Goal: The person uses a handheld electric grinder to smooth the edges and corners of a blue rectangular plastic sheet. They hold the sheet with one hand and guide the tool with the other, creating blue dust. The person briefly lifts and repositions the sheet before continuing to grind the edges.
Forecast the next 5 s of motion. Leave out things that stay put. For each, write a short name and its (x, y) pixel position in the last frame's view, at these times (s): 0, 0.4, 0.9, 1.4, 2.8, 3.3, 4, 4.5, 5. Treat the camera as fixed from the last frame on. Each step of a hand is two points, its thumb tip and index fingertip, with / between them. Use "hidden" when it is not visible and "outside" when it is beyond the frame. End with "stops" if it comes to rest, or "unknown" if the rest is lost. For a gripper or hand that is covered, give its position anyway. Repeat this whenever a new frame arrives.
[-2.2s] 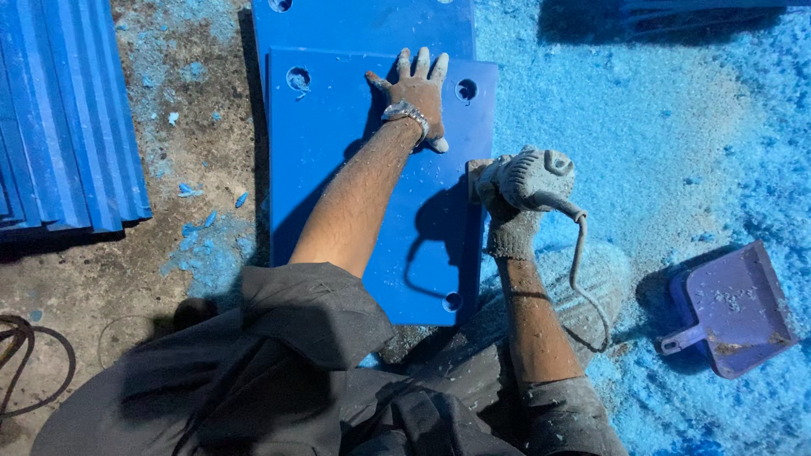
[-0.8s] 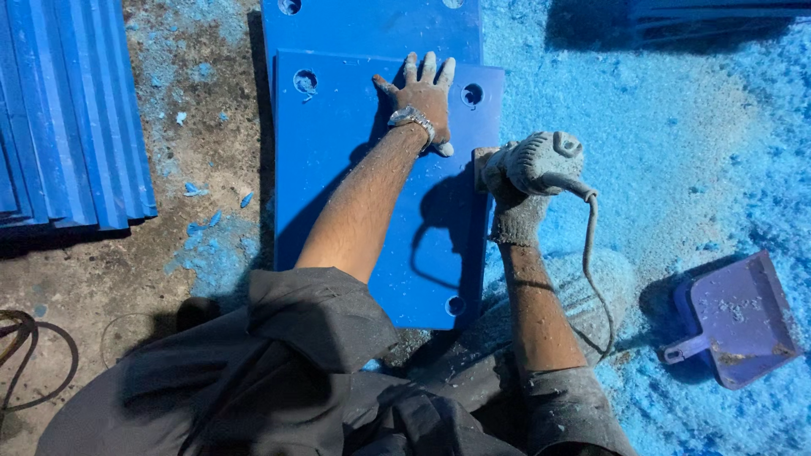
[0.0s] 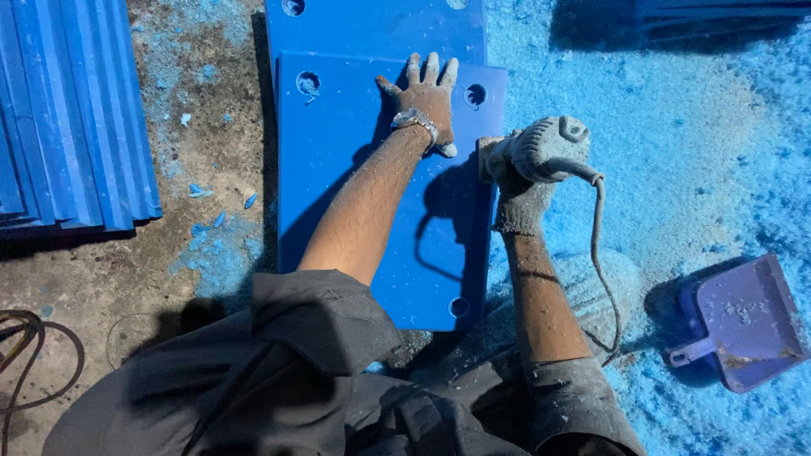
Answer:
handheld electric grinder: (541, 151) (542, 145) (544, 137) (545, 129) (550, 109) (553, 98) (558, 88) (561, 79) (561, 68)
right hand: (498, 156)/(514, 145) (502, 152)/(518, 141) (503, 146)/(518, 136) (501, 138)/(520, 123) (505, 118)/(529, 102) (506, 112)/(531, 95) (508, 103)/(536, 85) (514, 89)/(535, 75) (514, 81)/(535, 67)

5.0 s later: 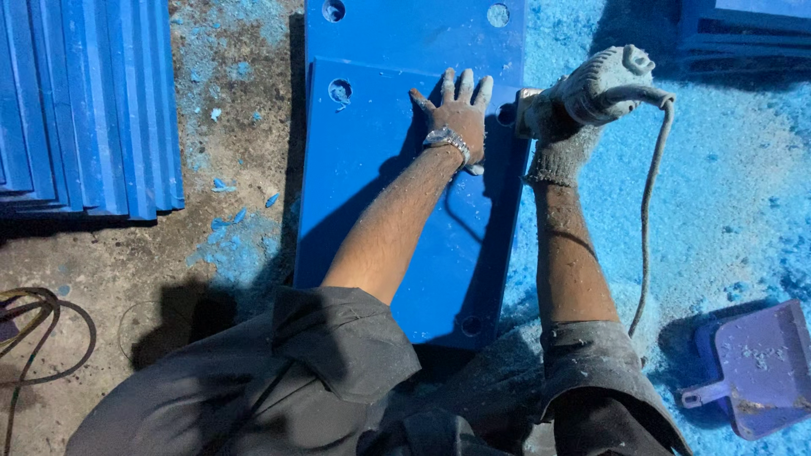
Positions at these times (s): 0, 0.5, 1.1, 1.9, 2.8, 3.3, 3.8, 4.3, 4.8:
handheld electric grinder: (593, 91) (595, 81) (597, 69) (601, 57) (632, 142) (629, 326) outside outside outside
left hand: (479, 158)/(488, 76) (477, 159)/(487, 76) (478, 161)/(487, 75) (478, 161)/(489, 75) (479, 177)/(476, 77) (608, 251)/(608, 223) outside/(751, 455) outside/(774, 419) (523, 259)/(514, 211)
right hand: (545, 101)/(567, 89) (543, 93)/(564, 85) (550, 82)/(574, 69) (549, 72)/(557, 73) (617, 141)/(638, 121) (635, 335)/(617, 291) (641, 455)/(630, 426) outside outside

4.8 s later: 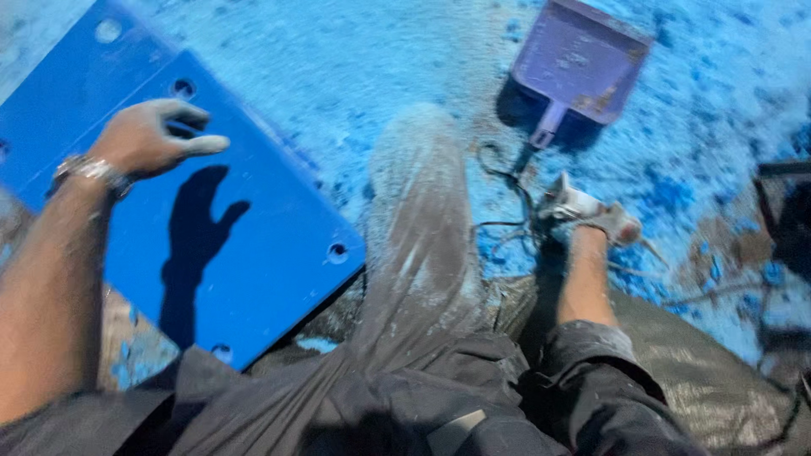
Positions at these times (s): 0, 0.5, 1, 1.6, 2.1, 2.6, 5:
handheld electric grinder: (587, 212) (557, 172) (499, 222) hidden hidden hidden hidden
blue plastic sheet with corner holes: (177, 218) (177, 218) (220, 221) (183, 171) (109, 156) outside hidden
left hand: (225, 151)/(197, 122) (305, 268)/(300, 211) (132, 279)/(99, 249) (79, 305)/(113, 306) outside outside (78, 249)/(56, 241)
right hand: (611, 192)/(610, 200) (601, 133)/(607, 135) (326, 248)/(333, 234) (254, 216)/(274, 209) (219, 165)/(234, 163) outside (221, 223)/(221, 215)

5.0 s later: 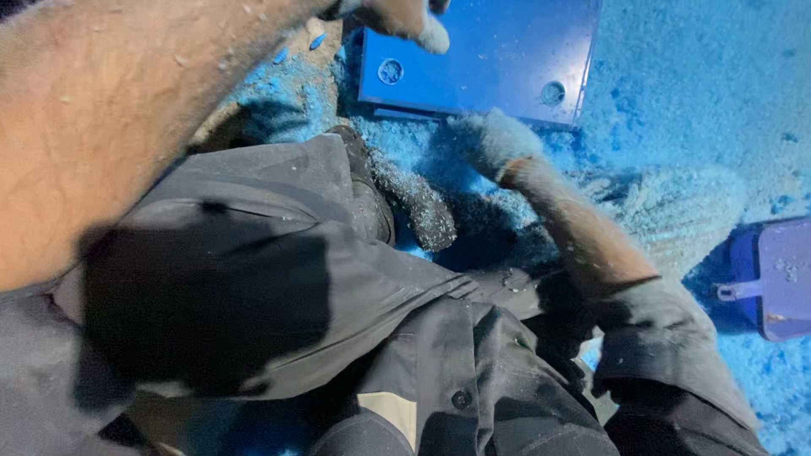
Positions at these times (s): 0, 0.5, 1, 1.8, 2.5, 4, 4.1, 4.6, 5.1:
left hand: (425, 56)/(415, 22) (433, 67)/(423, 30) (435, 74)/(428, 32) (431, 79)/(425, 43) (431, 74)/(424, 39) (622, 78)/(633, 35) (622, 78)/(636, 39) (619, 68)/(630, 33) outside
right hand: (470, 147)/(470, 137) (495, 191)/(475, 171) (528, 169)/(531, 147) (477, 191)/(480, 181) (497, 160)/(499, 149) outside outside outside (721, 152)/(765, 141)

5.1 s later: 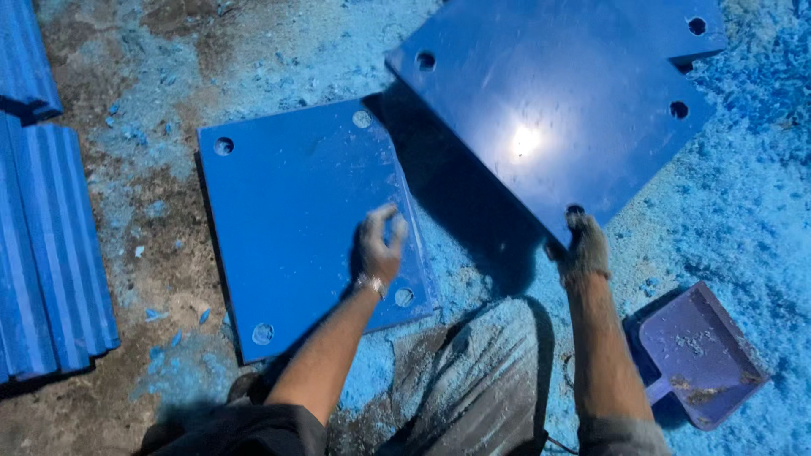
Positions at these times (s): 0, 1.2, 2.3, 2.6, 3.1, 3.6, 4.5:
blue plastic sheet with corner holes: (551, 89) (432, 212) (348, 211) (354, 214) (345, 210) (307, 201) (307, 201)
left hand: (396, 219)/(391, 206) (292, 249)/(278, 252) (250, 250)/(205, 252) (248, 243)/(206, 249) (224, 240)/(218, 249) (437, 273)/(433, 253) (454, 283)/(446, 266)
right hand: (552, 246)/(574, 225) (530, 302)/(526, 301) (462, 259)/(473, 254) (463, 261)/(470, 255) (443, 260)/(455, 249) (491, 280)/(508, 261) (665, 421)/(651, 419)

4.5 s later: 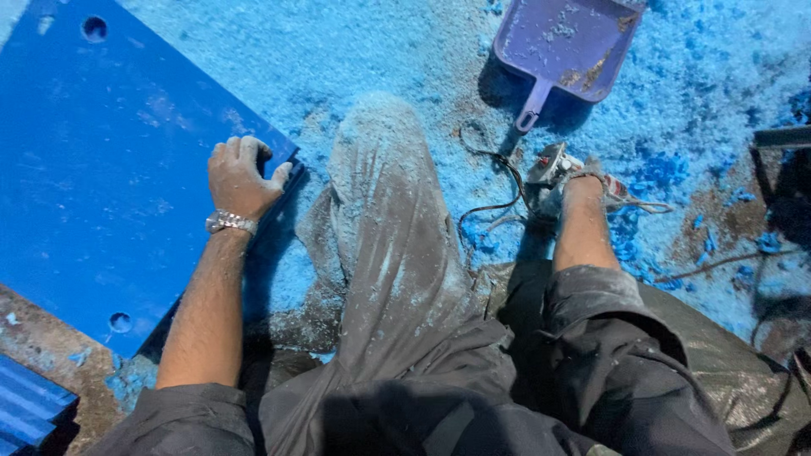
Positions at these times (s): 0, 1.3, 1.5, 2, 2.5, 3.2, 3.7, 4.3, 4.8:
handheld electric grinder: (577, 180) (324, 92) (320, 113) (303, 126) (306, 127) (332, 92) (342, 98) (340, 105) (335, 110)
left hand: (288, 166)/(264, 155) (267, 189)/(252, 170) (234, 167)/(217, 149) (299, 167)/(244, 99) (297, 162)/(248, 103) (198, 133)/(168, 114) (269, 185)/(230, 169) (280, 183)/(245, 165) (264, 180)/(235, 156)
right hand: (588, 151)/(579, 158) (312, 101)/(321, 67) (302, 124)/(311, 88) (302, 144)/(304, 108) (303, 145)/(304, 111) (319, 120)/(321, 90) (333, 123)/(335, 96) (332, 133)/(333, 107) (329, 140)/(331, 117)

